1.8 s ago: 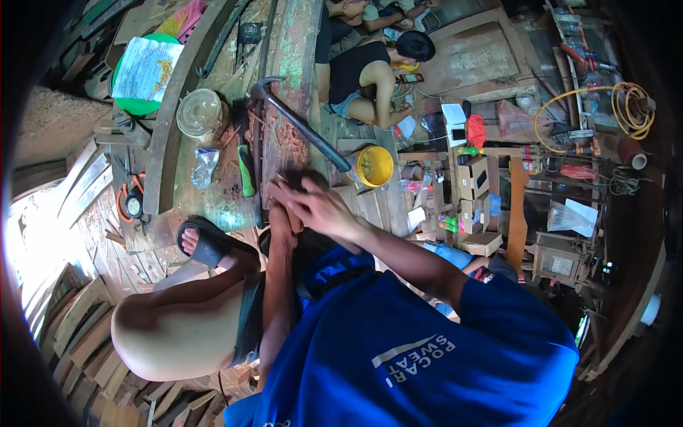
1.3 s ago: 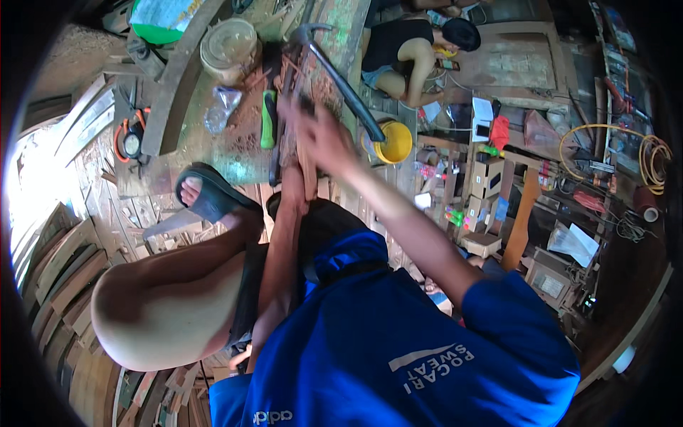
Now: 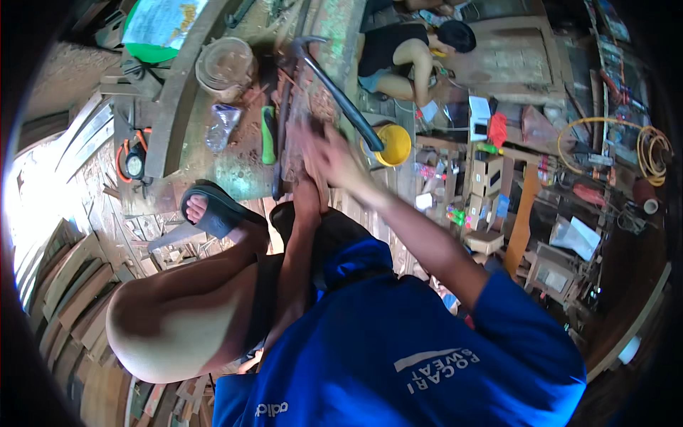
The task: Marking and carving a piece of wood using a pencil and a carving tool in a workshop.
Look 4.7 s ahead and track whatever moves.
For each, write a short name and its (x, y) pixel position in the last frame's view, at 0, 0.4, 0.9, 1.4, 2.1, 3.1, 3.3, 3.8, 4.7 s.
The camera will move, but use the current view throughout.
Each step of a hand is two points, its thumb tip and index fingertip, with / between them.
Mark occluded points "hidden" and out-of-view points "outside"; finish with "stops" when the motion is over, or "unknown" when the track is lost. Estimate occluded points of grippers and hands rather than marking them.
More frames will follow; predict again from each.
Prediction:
small light wooden workpiece: (320, 184) (315, 181) (309, 171) (312, 185) (319, 182) (307, 172) (321, 174) (315, 170) (325, 189)
long reddish wooden sanding stick: (331, 162) (320, 148) (329, 154) (338, 185) (333, 202) (326, 212) (329, 153) (325, 156) (345, 197)
left hand: (305, 170)/(308, 167) (298, 164)/(307, 162) (303, 160)/(317, 163) (302, 161)/(320, 161) (308, 178)/(322, 174) (306, 168)/(312, 158) (311, 165)/(322, 157) stops
right hand: (314, 152)/(307, 129) (301, 136)/(288, 118) (311, 138)/(304, 121) (319, 166)/(317, 136) (318, 180)/(310, 161) (312, 178)/(303, 153) (304, 147)/(297, 124) (300, 132)/(296, 108) (321, 180)/(314, 157)

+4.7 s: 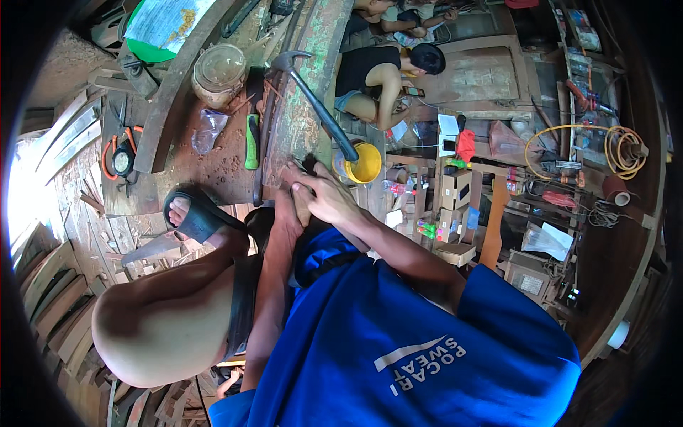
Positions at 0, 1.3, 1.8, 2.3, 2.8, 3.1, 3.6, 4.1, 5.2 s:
small light wooden workpiece: (301, 201) (311, 194) (303, 174) (296, 170) (305, 179) (285, 174) (249, 168) (217, 228) (231, 234)
long reddish wooden sanding stick: (322, 205) (331, 210) (329, 185) (333, 193) (327, 179) (306, 157) (295, 141) (302, 153) (302, 153)
left hand: (285, 177)/(299, 168) (298, 185)/(307, 188) (288, 179)/(303, 181) (287, 173)/(301, 176) (281, 176)/(290, 178) (262, 170)/(275, 172) (235, 155)/(253, 151) (153, 235)/(178, 205) (217, 242)/(242, 232)
right hand: (299, 189)/(292, 167) (307, 185)/(302, 168) (290, 164)/(288, 148) (293, 169)/(287, 152) (289, 165)/(283, 151) (272, 132)/(269, 122) (268, 128)/(258, 106) (240, 220)/(214, 210) (243, 206)/(231, 182)

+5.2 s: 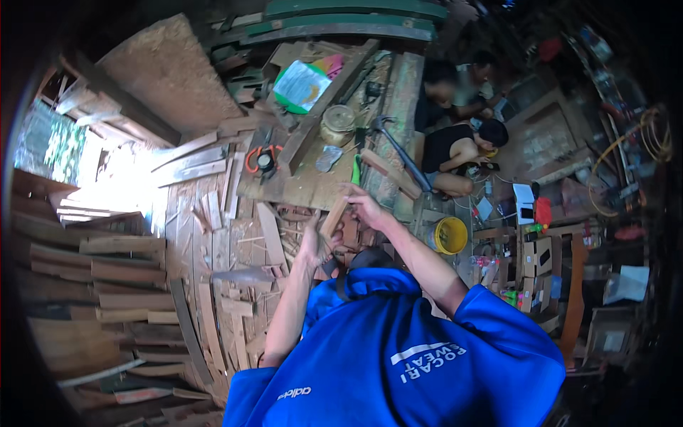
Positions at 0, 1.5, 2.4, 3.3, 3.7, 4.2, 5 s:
small light wooden workpiece: (334, 217) (377, 220) (374, 212) (337, 221) (354, 213) (368, 206) (373, 207)
long reddish wooden sanding stick: (391, 174) (410, 216) (404, 199) (400, 174) stops
green-handled carving knife: (357, 156) (357, 156) (357, 156) (360, 155) (380, 169) (400, 217) (401, 208)
left hand: (323, 214)/(343, 213) (368, 211)/(382, 217) (371, 203)/(380, 213) (334, 216)/(346, 224) (347, 204)/(363, 212) (364, 200)/(377, 207) (375, 201)/(388, 203)
right hand: (348, 199)/(342, 186) (404, 237)/(401, 217) (399, 215)/(407, 197) (344, 182)/(355, 162) (394, 176)/(389, 172) (410, 242)/(411, 223) (408, 228)/(406, 217)

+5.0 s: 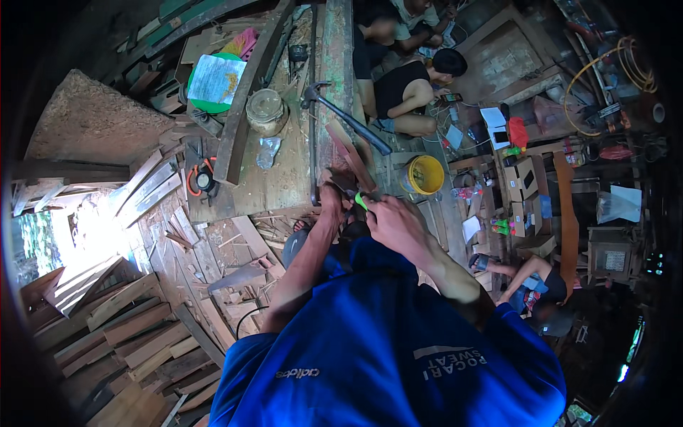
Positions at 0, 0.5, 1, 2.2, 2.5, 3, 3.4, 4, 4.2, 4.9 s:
green-handled carving knife: (357, 197) (353, 197) (352, 195) (351, 193) (351, 190) (352, 184) (352, 180) (350, 184) (345, 181) (356, 163)
left hand: (332, 180)/(347, 177) (329, 182)/(344, 178) (333, 177)/(347, 170) (335, 176)/(344, 168) (337, 180)/(348, 171) (335, 177)/(348, 174) (324, 172)/(345, 178) (326, 173)/(337, 171) (329, 170)/(341, 169) (317, 176)/(335, 176)
right hand: (372, 215)/(367, 201) (368, 215)/(364, 203) (363, 214)/(360, 202) (365, 206)/(361, 198) (365, 209)/(363, 202) (367, 200)/(364, 194) (367, 192)/(362, 182) (359, 198)/(355, 187) (360, 203)/(357, 193) (370, 183)/(368, 168)

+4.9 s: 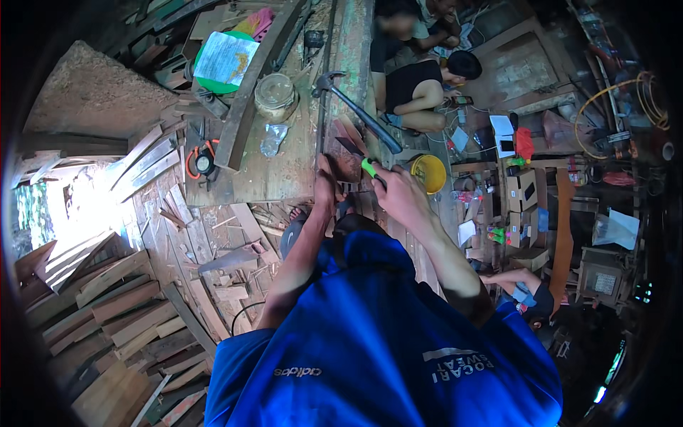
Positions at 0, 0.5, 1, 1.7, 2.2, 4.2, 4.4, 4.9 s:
small light wooden workpiece: (329, 171) (327, 174) (335, 175) (337, 181) (340, 178) (337, 180) (343, 182) (338, 179)
green-handled carving knife: (365, 162) (357, 188) (364, 188) (357, 184) (362, 162) (363, 189) (368, 185) (371, 191)
left hand: (320, 168)/(338, 169) (320, 170)/(337, 174) (328, 170)/(342, 177) (341, 168)/(354, 164) (336, 178)/(350, 176) (335, 184)/(346, 191) (342, 183)/(353, 193) (334, 179)/(340, 187)
right hand: (377, 184)/(376, 168) (369, 208)/(368, 191) (375, 206)/(374, 193) (371, 201)/(369, 192) (382, 179)/(378, 162) (377, 207)/(373, 195) (377, 196)/(374, 187) (385, 205)/(382, 194)

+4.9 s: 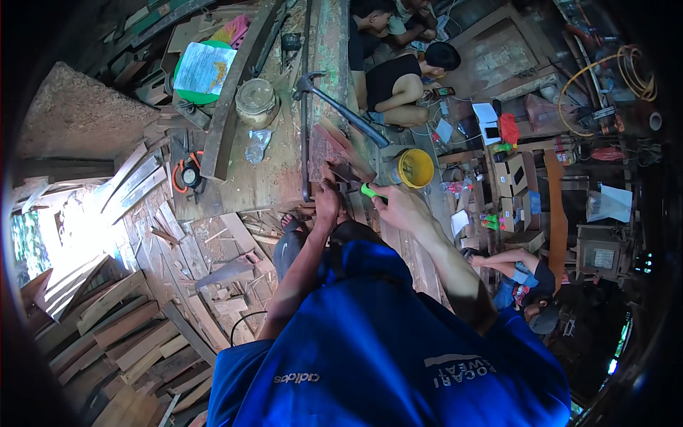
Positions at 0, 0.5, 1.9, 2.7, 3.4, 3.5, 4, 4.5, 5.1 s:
small light wooden workpiece: (329, 179) (327, 183) (327, 184) (328, 189) (323, 186) (324, 184) (313, 180) (285, 186) (318, 189)
green-handled carving knife: (364, 188) (364, 191) (363, 197) (359, 199) (353, 181) (357, 178) (362, 137) (329, 182) (357, 209)
left hand: (325, 180)/(331, 187) (332, 186)/(326, 182) (324, 181)/(336, 189) (328, 181)/(333, 183) (319, 182)/(330, 188) (319, 181)/(332, 188) (309, 183)/(316, 185) (291, 183)/(288, 187) (323, 183)/(323, 183)
right hand: (379, 201)/(375, 191) (378, 203)/(374, 194) (373, 212)/(371, 199) (368, 209)/(363, 200) (369, 197)/(365, 182) (374, 197)/(371, 181) (356, 165)/(367, 154) (342, 202)/(341, 178) (366, 223)/(363, 205)

